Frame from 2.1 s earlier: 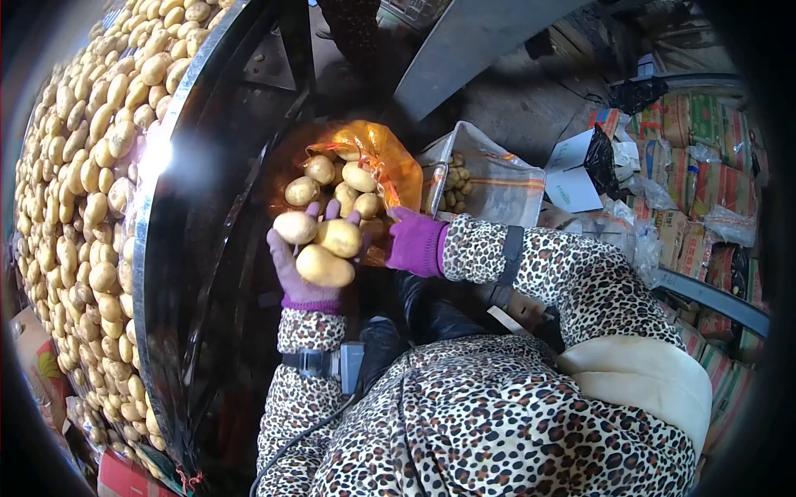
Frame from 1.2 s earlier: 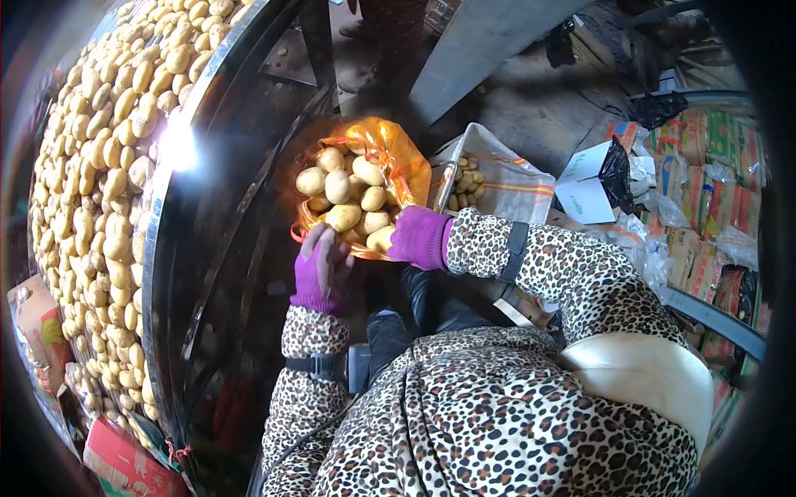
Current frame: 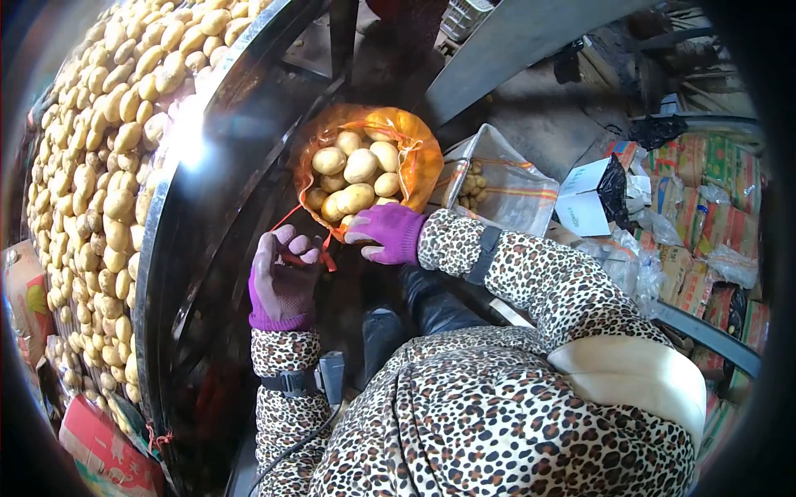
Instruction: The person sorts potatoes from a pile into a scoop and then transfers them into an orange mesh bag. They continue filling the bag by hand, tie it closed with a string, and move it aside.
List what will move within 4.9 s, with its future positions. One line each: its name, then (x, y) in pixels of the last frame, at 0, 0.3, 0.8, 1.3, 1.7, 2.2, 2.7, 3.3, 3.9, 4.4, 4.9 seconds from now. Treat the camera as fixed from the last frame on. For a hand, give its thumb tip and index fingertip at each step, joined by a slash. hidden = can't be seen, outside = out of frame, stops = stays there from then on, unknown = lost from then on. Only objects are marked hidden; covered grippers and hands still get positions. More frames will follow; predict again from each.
orange mesh bag of potatoes: (367, 171) (357, 174) (344, 185) (331, 194) (329, 196) (320, 213) (331, 209) (328, 209) (312, 215) (316, 215) (322, 229)
left hand: (262, 236)/(282, 233) (266, 243)/(287, 237) (263, 249)/(283, 240) (244, 267)/(270, 263) (251, 269)/(278, 262) (256, 286)/(274, 277) (262, 279)/(287, 273) (272, 285)/(294, 276) (273, 293)/(298, 284) (275, 299)/(298, 291) (247, 273)/(271, 289)
right hand: (366, 250)/(354, 234) (354, 195)/(339, 175) (312, 196)/(303, 165) (301, 211)/(296, 180) (318, 188)/(307, 155) (417, 144)/(420, 127) (357, 155)/(350, 119) (383, 146)/(369, 122) (357, 166)/(354, 145) (359, 157)/(367, 135) (319, 180)/(336, 178)

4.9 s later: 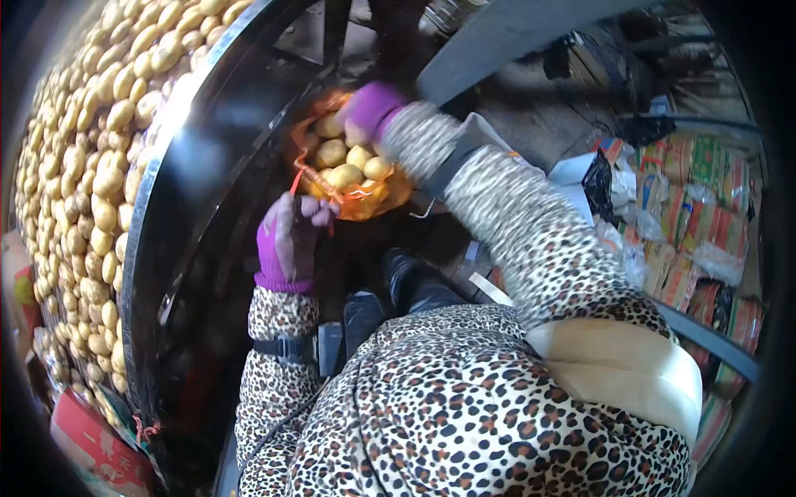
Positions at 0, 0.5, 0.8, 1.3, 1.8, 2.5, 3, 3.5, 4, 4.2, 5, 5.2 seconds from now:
orange mesh bag of potatoes: (351, 159) (397, 160) (388, 165) (362, 178) (330, 194) (307, 200) (332, 182) (321, 178) (315, 245) (327, 242) (352, 187) (349, 215)
left hand: (284, 197)/(307, 213) (327, 252)/(323, 251) (283, 239)/(288, 209) (330, 268)/(330, 263) (339, 286)/(342, 282) (298, 263)/(307, 269) (304, 194)/(308, 208) (261, 224)/(249, 244) (250, 334)/(249, 345) (260, 318)/(257, 331) (307, 210)/(308, 217) (275, 222)/(276, 217)
right hand: (341, 121)/(354, 121) (328, 152)/(330, 142) (327, 153)/(330, 147) (336, 180)/(339, 166) (354, 183)/(372, 171) (316, 202)/(330, 197) (314, 198)/(323, 190) (299, 182)/(316, 185) (283, 272)/(294, 264) (295, 267)/(307, 261) (342, 205)/(350, 197) (311, 261)/(307, 255)

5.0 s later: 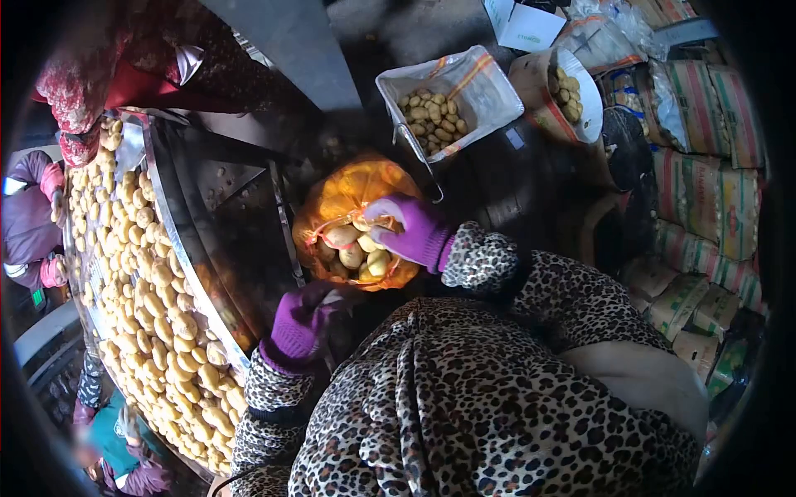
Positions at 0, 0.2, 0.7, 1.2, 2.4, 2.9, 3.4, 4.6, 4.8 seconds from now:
orange mesh bag of potatoes: (356, 224) (384, 243) (401, 218) (398, 214) (423, 204) (435, 202) (457, 239) (427, 240) (414, 238)
left hand: (337, 301)/(350, 294) (333, 325)/(335, 313) (359, 299)/(375, 285) (334, 237)/(321, 209) (367, 235)/(360, 236) (369, 189)/(373, 204) (420, 265)/(413, 292) (396, 244)/(399, 277) (407, 226)/(426, 249)
right hand: (372, 240)/(370, 225) (399, 309)/(393, 304) (382, 285)/(352, 285) (455, 279)/(453, 299) (443, 280)/(442, 295) (444, 287)/(450, 312) (478, 284)/(476, 309) (463, 297)/(468, 311) (457, 304)/(462, 320)

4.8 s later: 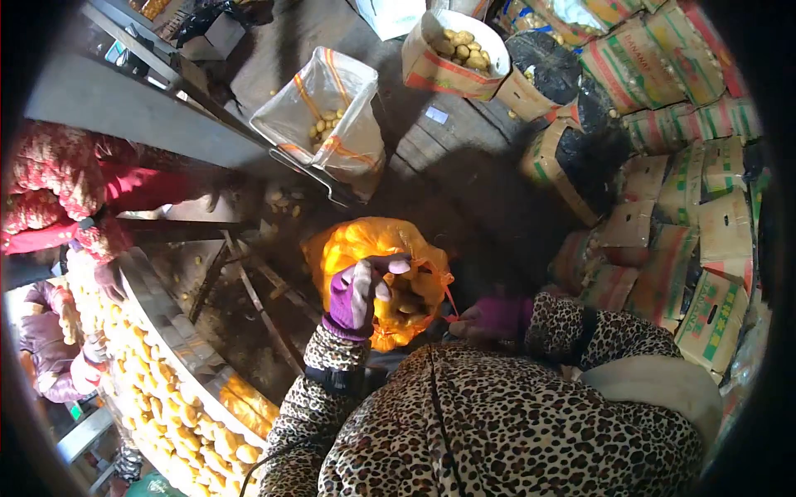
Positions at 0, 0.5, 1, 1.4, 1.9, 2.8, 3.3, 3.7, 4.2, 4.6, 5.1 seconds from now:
orange mesh bag of potatoes: (379, 273) (385, 297) (410, 268) (414, 257) (387, 282) (432, 282) (484, 189) (439, 148) (392, 160) (377, 165) (361, 155)
left hand: (363, 264)/(393, 282) (366, 323)/(373, 346) (368, 293)/(368, 314) (348, 256)/(357, 281) (318, 300)/(339, 325) (392, 302)/(390, 324) (475, 207)/(464, 227) (366, 144)/(368, 179) (296, 168)/(330, 186) (283, 182)/(305, 192) (303, 179)/(321, 174)
right hand: (452, 330)/(467, 344) (444, 311)/(459, 326) (452, 304)/(457, 305) (463, 292)/(470, 304) (425, 321)/(454, 334) (457, 331)/(474, 318) (506, 272)/(505, 269) (471, 221)/(477, 232) (461, 224)/(476, 232) (456, 226)/(472, 226) (365, 208)/(370, 216)

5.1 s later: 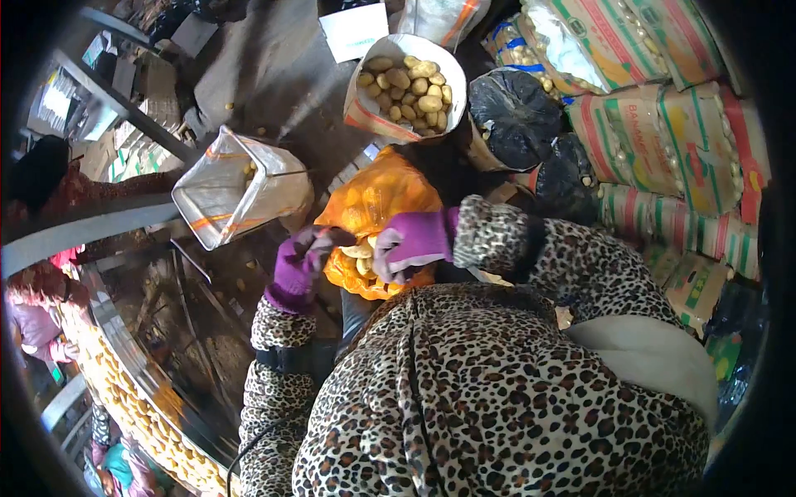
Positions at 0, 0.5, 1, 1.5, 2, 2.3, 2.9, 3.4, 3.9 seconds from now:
orange mesh bag of potatoes: (379, 221) (367, 230) (365, 244) (374, 254) (358, 209) (322, 216) (288, 256) (250, 235) (232, 222)
left hand: (327, 245)/(339, 237) (373, 274)/(367, 260) (342, 273)/(341, 258) (339, 310)/(338, 278) (338, 301)/(367, 289) (306, 291)/(339, 321) (325, 334)/(335, 350) (269, 309)/(299, 327) (250, 298)/(282, 297)
right hand: (386, 271)/(389, 276) (365, 282)/(360, 286) (365, 261)/(331, 234) (309, 224)/(312, 250) (330, 274)/(345, 277) (310, 240)/(313, 262) (299, 283)/(291, 291) (277, 291)/(274, 300) (256, 282)/(270, 281)

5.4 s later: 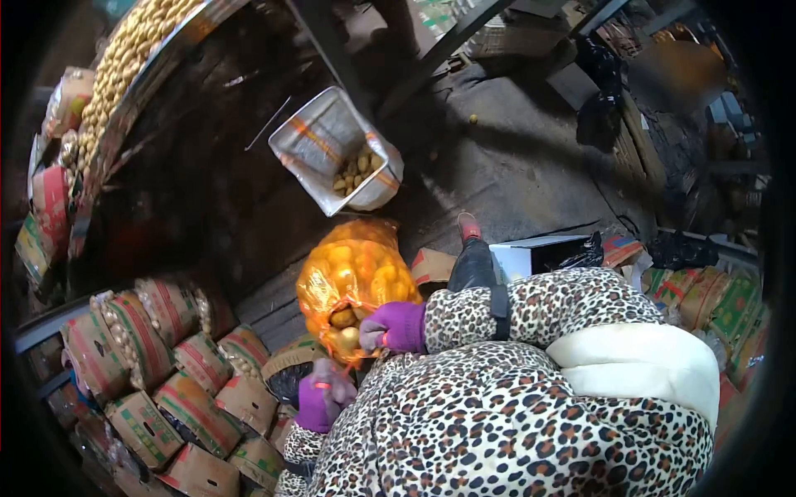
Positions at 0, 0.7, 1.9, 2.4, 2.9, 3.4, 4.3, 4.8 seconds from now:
orange mesh bag of potatoes: (356, 286) (400, 235) (534, 168) (538, 125) (556, 93) (573, 97) (554, 88) (542, 82)
left hand: (318, 363)/(336, 382) (364, 289)/(366, 323) (495, 219)/(494, 233) (507, 126)/(494, 136) (549, 72)/(527, 81) (564, 77)/(549, 85) (524, 63)/(525, 86) (519, 73)/(523, 96)
right hand: (370, 344)/(370, 347) (408, 278)/(410, 282) (532, 202)/(529, 209) (533, 153)/(525, 147) (556, 118)/(546, 111) (571, 107)/(563, 101) (571, 99)/(548, 101) (556, 99)/(546, 108)

